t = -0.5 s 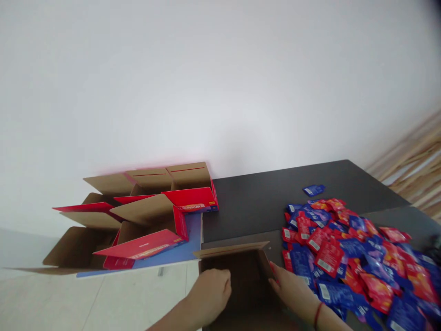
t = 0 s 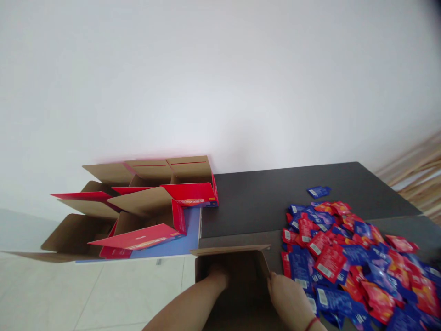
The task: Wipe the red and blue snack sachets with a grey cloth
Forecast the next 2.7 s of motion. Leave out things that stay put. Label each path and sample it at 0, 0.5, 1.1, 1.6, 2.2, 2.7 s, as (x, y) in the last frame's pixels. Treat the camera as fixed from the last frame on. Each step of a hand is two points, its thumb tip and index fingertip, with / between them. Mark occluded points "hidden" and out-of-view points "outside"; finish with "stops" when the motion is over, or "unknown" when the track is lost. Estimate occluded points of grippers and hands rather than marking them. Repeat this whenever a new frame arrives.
open red cardboard box: (234, 287) (234, 284) (204, 224) (195, 219) (185, 214) (185, 214)
right hand: (274, 280)/(271, 283) (270, 272)/(266, 276) (231, 223)/(234, 224) unknown

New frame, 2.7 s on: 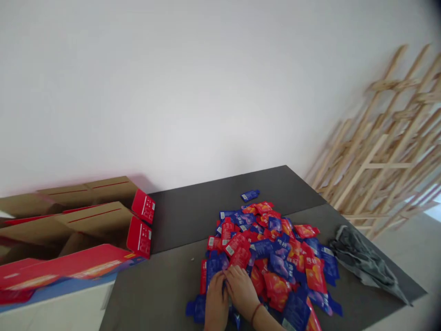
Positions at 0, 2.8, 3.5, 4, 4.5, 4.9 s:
grey cloth: (364, 260) (321, 245) (267, 304) (268, 319) outside (267, 321)
blue snack sachet: hidden (257, 287) (248, 300) (240, 310) (253, 313) (245, 315)
left hand: (225, 288)/(227, 275) (252, 292)/(249, 295) (234, 298)/(239, 281) (254, 323)/(261, 310) (251, 317)/(250, 291) (228, 318)/(230, 319)
right hand: (228, 282)/(222, 274) (325, 239)/(322, 230) (248, 284)/(241, 265) (253, 297)/(247, 292) (262, 316)/(251, 307) (263, 292)/(255, 286)

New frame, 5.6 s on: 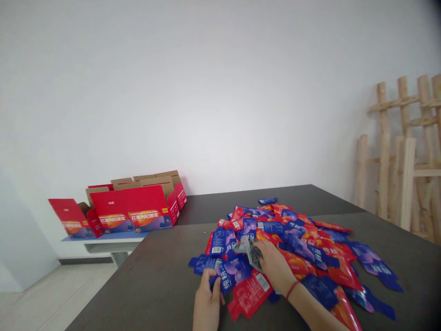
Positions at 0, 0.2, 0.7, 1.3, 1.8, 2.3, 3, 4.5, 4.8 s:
grey cloth: (249, 250) (243, 247) (243, 258) (246, 271) (226, 298) (244, 262) (233, 271) (234, 236) (227, 251)
blue snack sachet: (233, 273) (244, 277) (250, 289) hidden hidden (219, 290) (222, 303) (235, 267) (235, 267)
left hand: (219, 278)/(221, 281) (229, 293)/(240, 293) (229, 302)/(242, 303) (240, 293)/(247, 296) (213, 280)/(214, 284) (211, 294)/(208, 298) (213, 302)/(216, 309) (218, 256)/(225, 252) (220, 264)/(229, 266)
right hand: (264, 256)/(253, 247) (258, 260)/(245, 248) (258, 269)/(247, 263) (260, 290)/(245, 279) (245, 305)/(230, 296) (260, 269)/(247, 257) (246, 290)/(234, 283) (247, 243)/(234, 230) (237, 253)/(223, 247)

